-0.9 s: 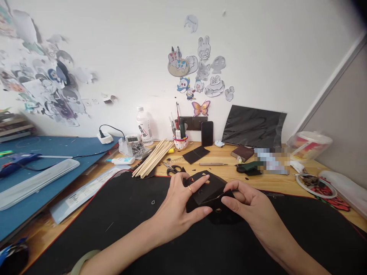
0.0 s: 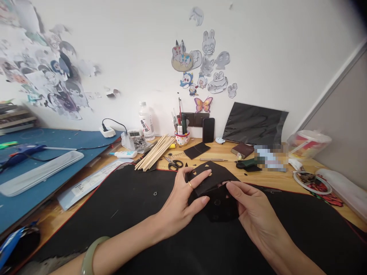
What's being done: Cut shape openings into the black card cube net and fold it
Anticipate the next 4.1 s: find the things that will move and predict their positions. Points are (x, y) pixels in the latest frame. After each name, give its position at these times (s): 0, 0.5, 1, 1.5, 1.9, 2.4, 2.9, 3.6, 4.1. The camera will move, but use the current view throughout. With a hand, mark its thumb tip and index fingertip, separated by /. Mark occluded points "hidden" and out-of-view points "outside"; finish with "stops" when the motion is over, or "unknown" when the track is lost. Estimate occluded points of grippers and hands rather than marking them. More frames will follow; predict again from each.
black card cube net with cutouts: (216, 189) (219, 188) (217, 187) (221, 193) (225, 193) (223, 190) (222, 186) (223, 182) (223, 182)
left hand: (207, 196)/(209, 172) (209, 200)/(212, 174) (205, 194)/(209, 172) (207, 198)/(211, 175) (207, 202)/(212, 176) (206, 204)/(212, 177) (205, 203)/(210, 176) (208, 208)/(212, 177) (210, 210)/(209, 173)
right hand: (227, 182)/(225, 181) (231, 186)/(228, 184) (226, 191)/(224, 185) (230, 189)/(230, 182) (232, 189)/(230, 187) (230, 190)/(229, 185) (232, 193)/(233, 185) (232, 191)/(231, 190) (233, 188)/(234, 190)

